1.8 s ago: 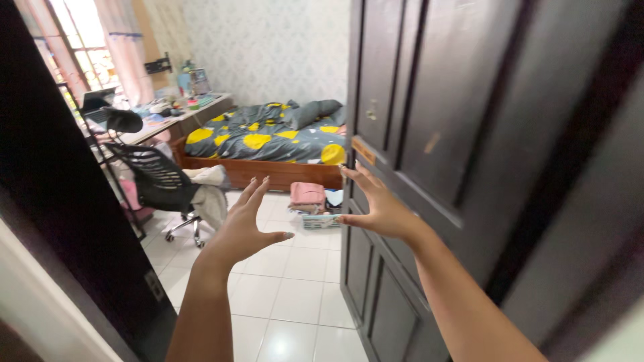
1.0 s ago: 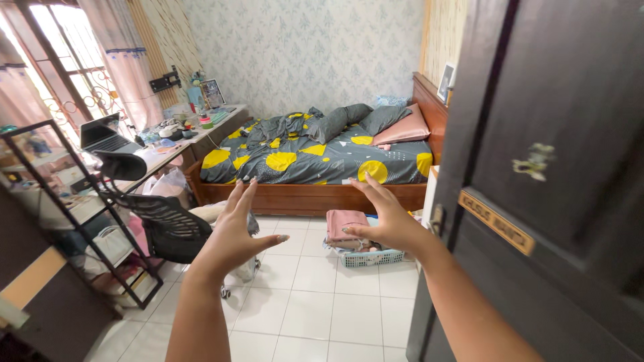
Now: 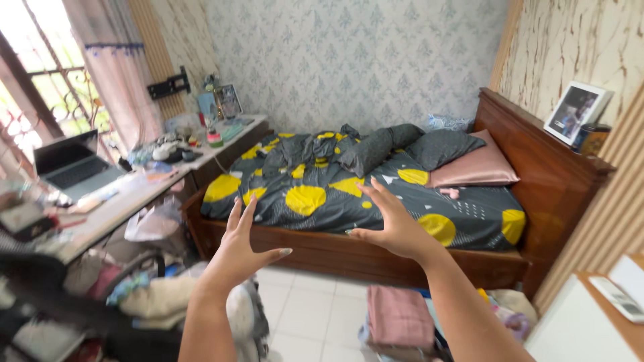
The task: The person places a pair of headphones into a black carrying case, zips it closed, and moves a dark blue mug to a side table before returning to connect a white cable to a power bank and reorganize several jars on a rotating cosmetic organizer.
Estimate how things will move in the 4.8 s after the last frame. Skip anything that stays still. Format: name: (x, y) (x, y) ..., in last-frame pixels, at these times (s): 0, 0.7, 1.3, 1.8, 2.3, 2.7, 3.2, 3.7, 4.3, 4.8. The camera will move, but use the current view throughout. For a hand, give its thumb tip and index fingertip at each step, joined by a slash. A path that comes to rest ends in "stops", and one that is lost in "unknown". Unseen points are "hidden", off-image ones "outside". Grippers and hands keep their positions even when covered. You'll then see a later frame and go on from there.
small pink handheld massager: (450, 192) (450, 192) (450, 192) (450, 192) (450, 192) (450, 192) (450, 192) (451, 188) (427, 108) (352, 91)
left hand: (286, 256)/(251, 199) (304, 146)/(293, 111) (338, 113)/(335, 85) (365, 97)/(370, 73) (411, 116)/(419, 94) (435, 149)/(445, 135) (447, 189)/(452, 179) (442, 192)/(444, 194) (417, 113)/(419, 108) (345, 98)/(345, 92)
right hand: (353, 236)/(360, 184) (322, 147)/(329, 119) (348, 111)/(356, 88) (372, 95)/(384, 75) (417, 109)/(431, 92) (443, 139)/(457, 129) (451, 188)/(462, 180) (452, 188)/(456, 181) (427, 115)/(434, 106) (356, 99)/(360, 88)

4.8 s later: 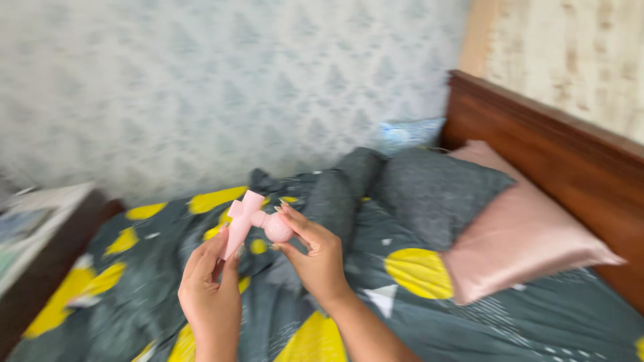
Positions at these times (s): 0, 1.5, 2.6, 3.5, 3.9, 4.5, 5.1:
small pink handheld massager: (254, 220) hidden hidden outside outside outside outside

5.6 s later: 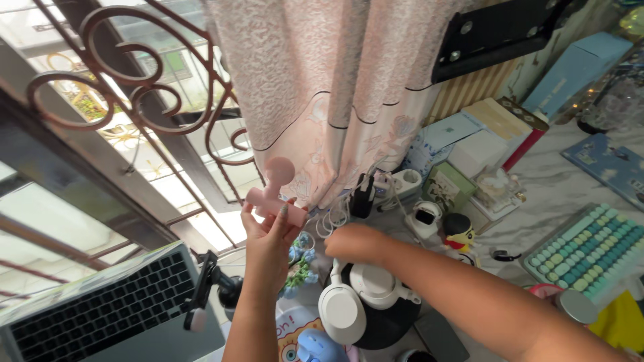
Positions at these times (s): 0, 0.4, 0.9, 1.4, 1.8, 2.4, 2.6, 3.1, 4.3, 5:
small pink handheld massager: (275, 197) (274, 212) (284, 227) (301, 239) (307, 239) (314, 234) (321, 237) (322, 251) (332, 258) (332, 258)
black headphone carrying case: (382, 317) (382, 317) (382, 317) (382, 317) (382, 317) (382, 317) (382, 317) (382, 317) (380, 314) (387, 304)
coiled white and mint charging cable: (330, 223) (318, 225) (322, 226) (324, 226) (325, 225) (331, 213) (337, 210) (340, 216) (331, 228) (331, 228)
left hand: (282, 211)/(257, 196) (284, 230)/(260, 210) (285, 248)/(277, 230) (287, 263)/(296, 242) (291, 261)/(300, 248) (302, 262)/(304, 241) (314, 271)/(305, 234) (314, 278)/(307, 239) (358, 311)/(326, 297) (340, 279)/(326, 295)
right hand: (343, 254)/(341, 255) (327, 235)/(324, 233) (332, 236)/(331, 236) (333, 247)/(330, 242) (335, 247)/(338, 243) (326, 257)/(324, 243) (337, 255)/(335, 240) (338, 253)/(338, 249) (390, 268)/(397, 275) (411, 264)/(417, 268)

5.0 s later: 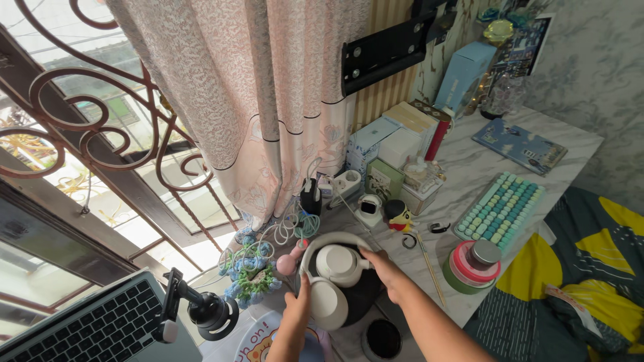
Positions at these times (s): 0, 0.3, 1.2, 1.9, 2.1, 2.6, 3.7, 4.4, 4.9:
white over-ear headphones: (333, 276) (329, 265) outside outside outside outside outside outside outside
black headphone carrying case: (352, 292) (350, 286) outside outside outside outside outside outside outside
left hand: (305, 276)/(297, 297) (283, 258)/(288, 272) outside outside outside outside outside outside outside
right hand: (362, 249)/(372, 254) (369, 243)/(367, 251) outside/(306, 354) outside outside outside outside outside outside

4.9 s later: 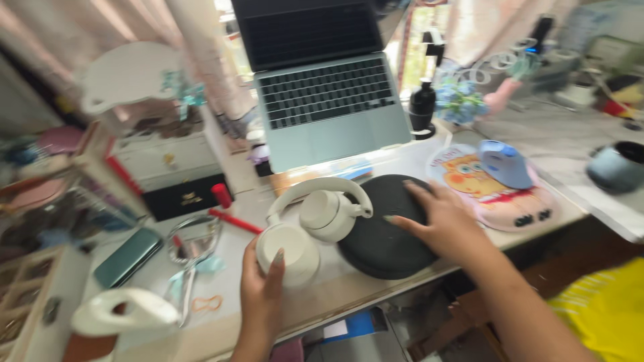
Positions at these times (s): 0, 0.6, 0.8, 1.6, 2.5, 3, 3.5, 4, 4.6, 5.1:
white over-ear headphones: (310, 224) (275, 236) (270, 234) stops
black headphone carrying case: (392, 227) (378, 240) (383, 241) (378, 256) (414, 223) (425, 181) (432, 138) (427, 61) (419, 64) (456, 92)
left hand: (280, 253)/(272, 238) (279, 264)/(226, 254) (355, 284)/(301, 235) (357, 190)/(354, 197) (356, 185)/(366, 169) (350, 167)/(364, 140) (364, 138)/(360, 120) (302, 68)/(348, 67) (297, 95)/(341, 84) (284, 149)/(349, 140)
right hand: (394, 223)/(409, 185) (423, 225)/(441, 204) (417, 202)/(411, 201) (400, 228)/(415, 223) (451, 238)/(476, 189) (477, 171)/(481, 142) (487, 144)/(483, 91) (516, 127)/outside outside outside

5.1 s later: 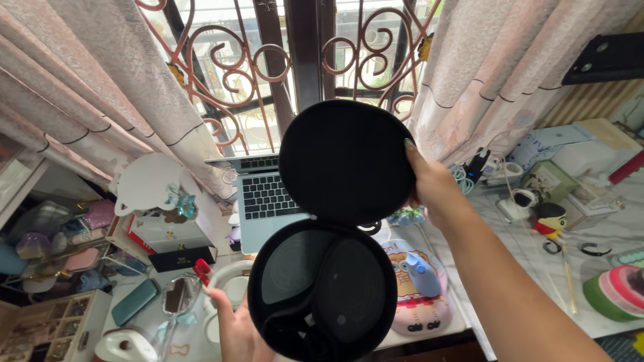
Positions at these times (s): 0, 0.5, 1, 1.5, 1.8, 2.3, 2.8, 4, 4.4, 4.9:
white over-ear headphones: (227, 294) (227, 294) (227, 294) hidden hidden hidden hidden (312, 288) (426, 283) (369, 138)
black headphone carrying case: (325, 271) (335, 270) (333, 272) (259, 270) (200, 271) (205, 252) (232, 257) (261, 200) (292, 166) (341, 206)
left hand: (212, 294)/(270, 270) (291, 305)/(289, 283) (251, 314)/(294, 287) (160, 289)/(205, 266) (33, 317)/(113, 276) (11, 295)/(94, 252) (55, 284)/(127, 255) (157, 206)/(207, 190) (197, 173)/(242, 159) (231, 166)/(287, 155)
right hand: (410, 143)/(397, 176) (391, 135)/(386, 162) (376, 148)/(348, 153) (297, 152)/(264, 173) (265, 236)/(259, 240) (237, 262)/(234, 261) (241, 270)/(238, 265) (341, 251)/(325, 240) (442, 198)/(421, 179) (419, 29)/(416, 13)

